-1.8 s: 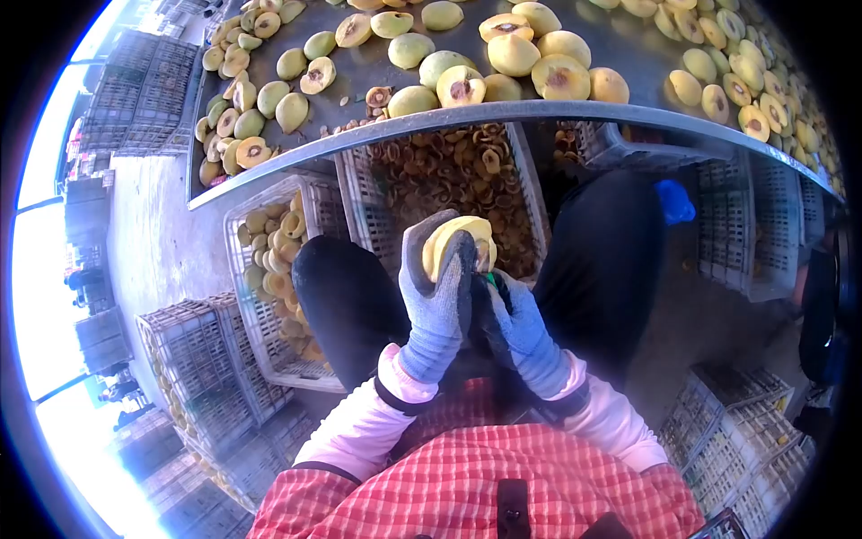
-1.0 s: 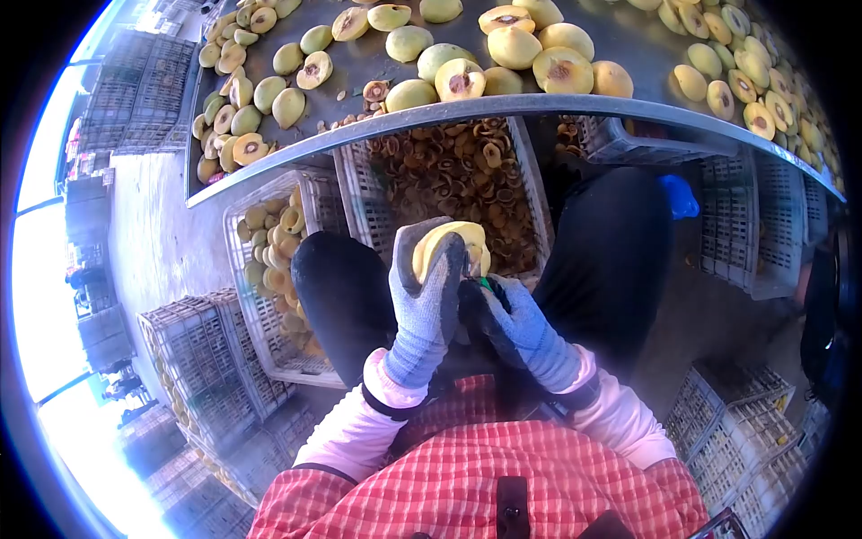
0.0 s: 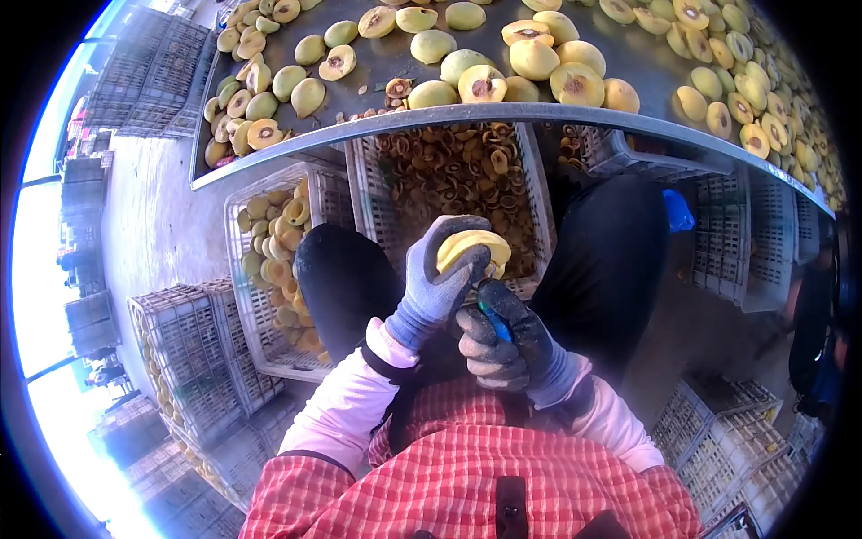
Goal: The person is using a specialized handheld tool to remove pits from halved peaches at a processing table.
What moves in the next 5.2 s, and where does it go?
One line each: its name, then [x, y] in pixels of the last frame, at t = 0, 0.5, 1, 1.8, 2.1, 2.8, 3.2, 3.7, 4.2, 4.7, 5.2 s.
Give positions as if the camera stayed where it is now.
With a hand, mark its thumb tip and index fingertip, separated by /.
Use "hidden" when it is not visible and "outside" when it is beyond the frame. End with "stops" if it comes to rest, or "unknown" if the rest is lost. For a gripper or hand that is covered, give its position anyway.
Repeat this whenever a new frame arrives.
pitting tool with green and blue handle: [486, 309] [502, 299] [464, 282] [503, 212] [480, 251] [474, 279] [486, 280] [485, 298] [474, 285] [496, 248] [542, 213]
yellow peach half: [475, 252] [456, 255] hidden hidden hidden hidden hidden hidden hidden hidden hidden
greenish-yellow peach half: [432, 96] [432, 96] [432, 96] [435, 197] [435, 224] [450, 244] [463, 242] [487, 246] [270, 255] hidden hidden
pale yellow peach half: [481, 85] [481, 85] [481, 85] [481, 85] [481, 85] [481, 85] [481, 85] [481, 85] [481, 85] [496, 81] [495, 212]
peach pit: hidden [499, 267] [455, 251] [510, 181] hidden hidden hidden hidden hidden hidden hidden
left hand: [484, 249]/[482, 227] [451, 246]/[449, 231] [335, 179]/[308, 158] [425, 198]/[435, 164] [417, 217]/[430, 185] [430, 228]/[439, 208] [452, 232]/[450, 204] [489, 236]/[495, 218] [280, 250]/[262, 240] [502, 93]/[493, 64] [480, 183]/[490, 170]
right hand: [493, 283]/[484, 333] [517, 282]/[502, 333] [477, 281]/[446, 298] [508, 233]/[485, 249] [465, 260]/[461, 264] [467, 289]/[472, 277] [473, 286]/[474, 276] [504, 279]/[480, 325] [487, 272]/[468, 308] [501, 246]/[480, 266] [512, 223]/[509, 210]

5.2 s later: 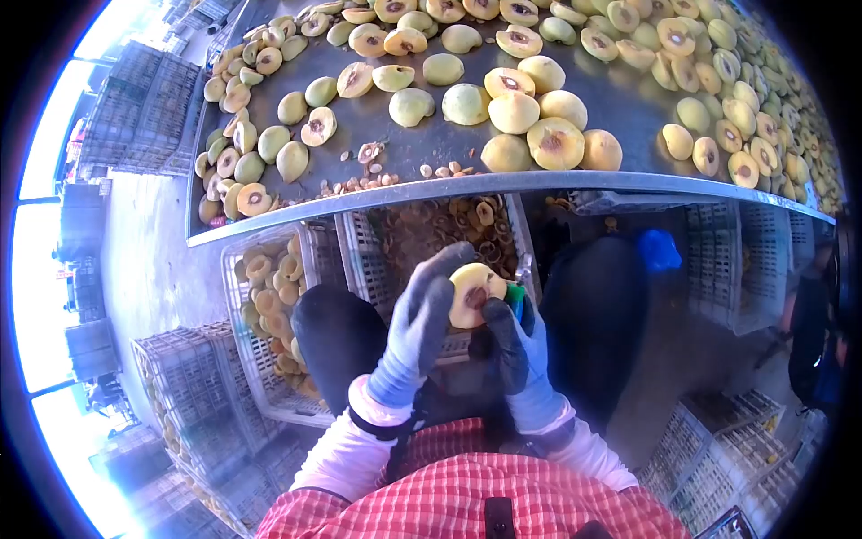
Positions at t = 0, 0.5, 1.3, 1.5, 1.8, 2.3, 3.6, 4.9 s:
pitting tool with green and blue handle: [517, 292] [477, 337] [477, 355] [483, 357] [477, 364] [465, 376] [474, 327] [491, 323]
pale yellow peach half: [473, 294] [437, 325] [458, 334] [464, 327] [470, 330] [471, 331] hidden hidden
orange-yellow peach half: [601, 150] [601, 150] [601, 150] [601, 150] [601, 150] [601, 150] [479, 146] [469, 294]
yellow peach half: [509, 82] [509, 82] [509, 82] [509, 82] [509, 82] [509, 82] [401, 104] [371, 119]
pale green peach half: [466, 104] [466, 104] [466, 104] [466, 104] [466, 104] [466, 104] [386, 91] [394, 93]
left hand: [453, 281]/[466, 255] [445, 321]/[442, 297] [451, 322]/[461, 305] [468, 318]/[469, 308] [473, 321]/[471, 310] [464, 323]/[479, 322] [484, 168]/[469, 125] [457, 280]/[461, 256]
right hand: [488, 306]/[487, 289] [452, 348]/[466, 323] [466, 367]/[463, 358] [471, 367]/[465, 360] [473, 369]/[461, 376] [479, 357]/[474, 401] [477, 319]/[459, 340] [479, 331]/[474, 323]

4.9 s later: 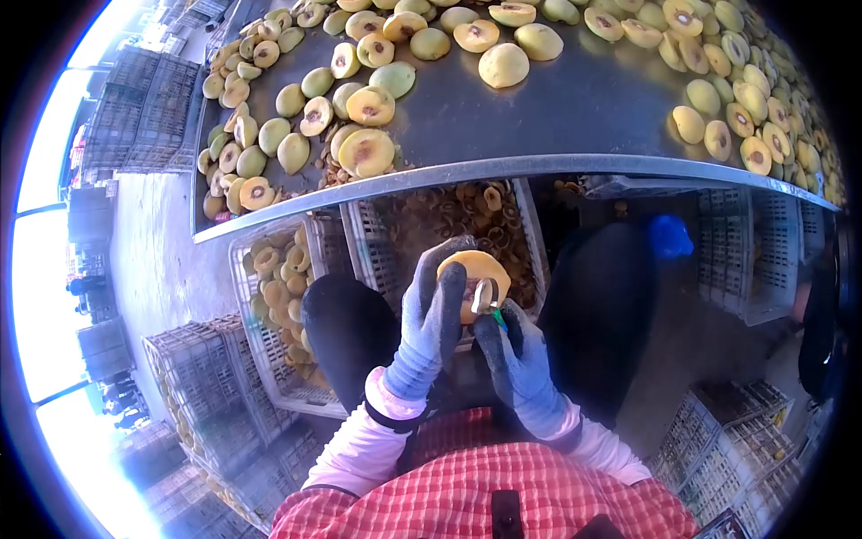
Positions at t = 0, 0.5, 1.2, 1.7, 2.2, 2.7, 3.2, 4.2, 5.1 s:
pitting tool with green and blue handle: [497, 314] [491, 328] [497, 338] [488, 365] [489, 366] [458, 367] [473, 357] [467, 338] [456, 349]
orange-yellow peach half: [473, 284] [474, 298] [485, 310] [480, 312] [463, 319] hidden hidden hidden hidden
large yellow peach half: [366, 152] [366, 152] [366, 152] [366, 152] [366, 152] [366, 152] [407, 167] [439, 311] [380, 334]
peach pit: hidden hidden hidden hidden [488, 337] [450, 338] [468, 325] hidden hidden
left hand: [460, 270]/[464, 245] [465, 297]/[459, 266] [476, 309]/[469, 276] [495, 316]/[496, 284] [427, 293]/[471, 297] [292, 260]/[267, 248] [415, 172]/[397, 133] [423, 306]/[429, 282] [361, 337]/[368, 312]
right hand: [484, 322]/[479, 313] [479, 344]/[476, 329] [484, 361]/[479, 343] [502, 341]/[480, 386] [504, 344]/[488, 391] [471, 348]/[457, 393] [479, 330]/[451, 362] [447, 348]/[456, 330] [471, 339]/[453, 382]

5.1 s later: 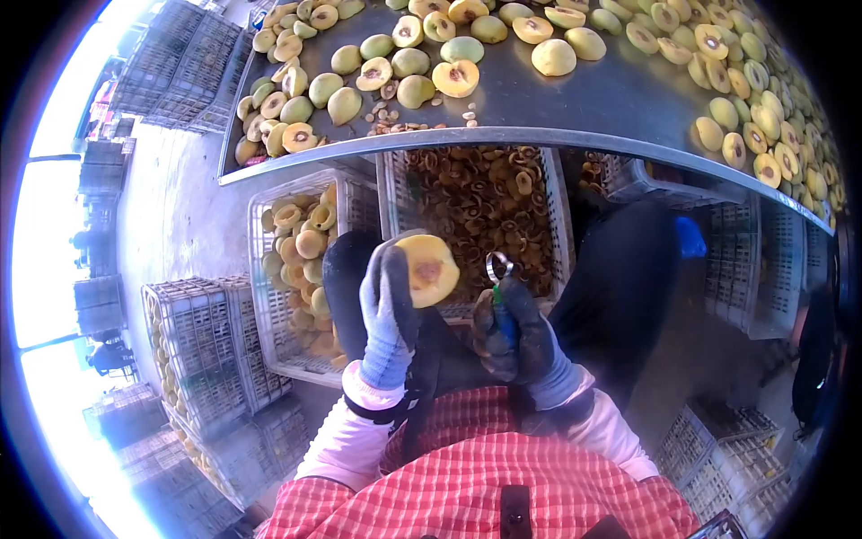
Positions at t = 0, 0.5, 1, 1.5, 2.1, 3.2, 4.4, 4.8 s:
pitting tool with green and blue handle: [500, 291] [521, 250] [486, 302] [479, 345] [503, 257] [524, 248] [513, 289] [524, 291]
large yellow peach half: [423, 269] [444, 277] [434, 274] [442, 279] hidden hidden hidden hidden
yellow peach half: [455, 77] [455, 77] [455, 77] [455, 77] [457, 82] [497, 231] [494, 257] [503, 257]
left hand: [412, 259]/[418, 241] [425, 260]/[438, 247] [412, 264]/[423, 244] [405, 273]/[407, 249] [466, 77]/[440, 62] [479, 247]/[464, 211] [488, 246]/[490, 227] [512, 247]/[510, 237]
right hand: [514, 283]/[492, 326] [489, 271]/[521, 250] [469, 313]/[476, 307] [493, 321]/[484, 375] [508, 259]/[485, 284] [502, 263]/[512, 235] [507, 302]/[506, 283] [517, 302]/[509, 295]

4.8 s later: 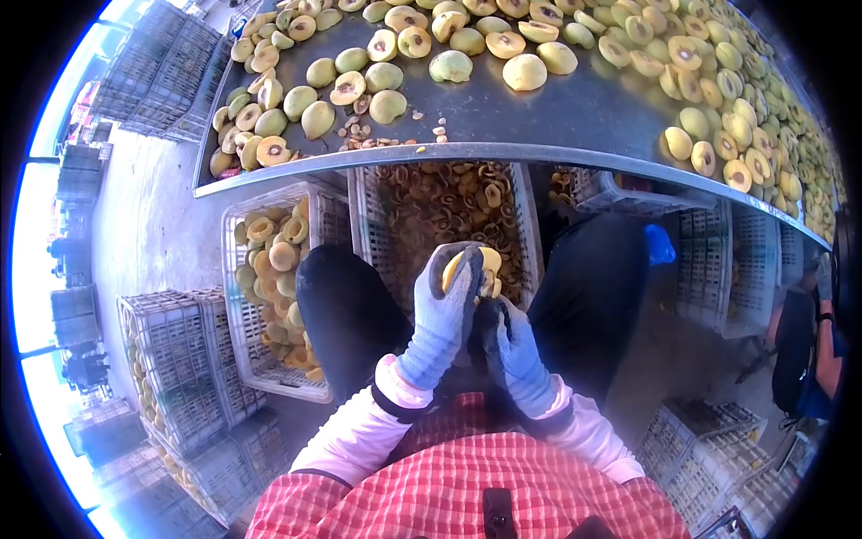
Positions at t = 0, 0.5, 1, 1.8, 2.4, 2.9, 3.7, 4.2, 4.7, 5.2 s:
pitting tool with green and blue handle: [493, 302] [484, 311] [475, 321] [591, 37] outside [509, 42] [537, 240] [541, 266] [534, 278] [502, 295]
peach half with red pit: hidden hidden hidden hidden [545, 42] [559, 109] [563, 102] stops
left hand: [480, 261]/[478, 251] [485, 271]/[485, 256] [441, 258]/[467, 258] [335, 46]/[322, 33] outside [406, 47]/[413, 24] [468, 250]/[472, 215] [480, 255]/[467, 229] [466, 247]/[460, 223] [472, 258]/[466, 228]
right hand: [486, 313]/[479, 306] [500, 304]/[470, 323] [490, 300]/[475, 341] [596, 50]/[594, 19] outside [514, 46]/[516, 37] [519, 250]/[512, 235] [511, 281]/[523, 262] [508, 291]/[514, 287] [493, 306]/[494, 296]

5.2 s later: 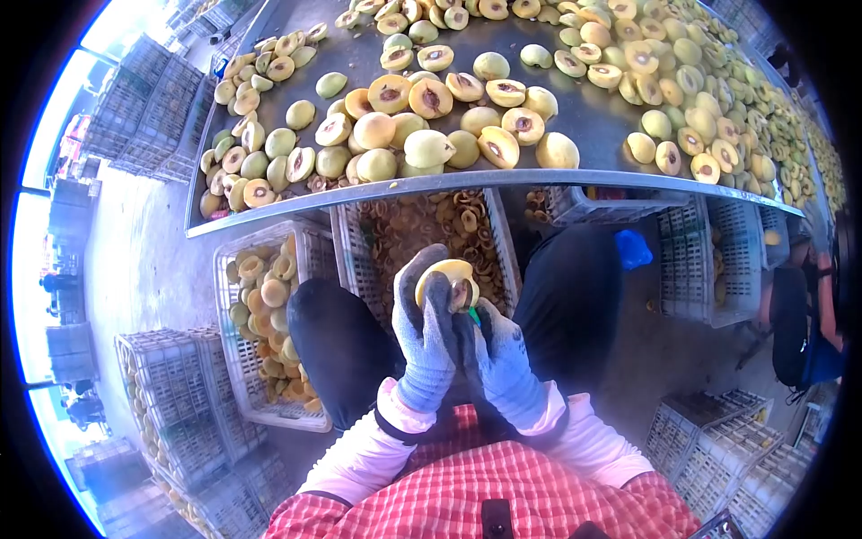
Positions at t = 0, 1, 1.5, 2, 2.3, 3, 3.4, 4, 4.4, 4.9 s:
pitting tool with green and blue handle: [473, 313] [477, 321] [458, 315] [443, 298] [482, 263] [474, 289] [480, 301] [464, 311] [449, 289] [474, 260]
yellow peach half: [447, 287] [466, 284] [366, 295] hidden hidden hidden hidden hidden hidden hidden
large pale peach half: [427, 148] [427, 148] [427, 148] [434, 141] [438, 153] [449, 258] [462, 270] [300, 288] hidden hidden
small yellow peach half: [376, 166] [376, 166] [376, 166] [376, 166] [376, 166] [376, 166] [376, 166] [376, 166] [379, 159] [441, 248]
left hand: [439, 281]/[433, 255] [463, 268]/[471, 252] [334, 287]/[348, 281] [448, 162]/[420, 128] [443, 142]/[448, 144] [445, 248]/[451, 237] [466, 265]/[463, 250] [310, 285]/[296, 275] [392, 173]/[358, 165] [437, 267]/[434, 220]
right hand: [464, 323]/[465, 314] [481, 314]/[460, 335] [473, 302]/[457, 339] [451, 306]/[424, 310] [481, 269]/[461, 268] [465, 298]/[471, 293] [466, 313]/[462, 315] [477, 299]/[453, 328] [459, 296]/[432, 306] [466, 268]/[458, 262]

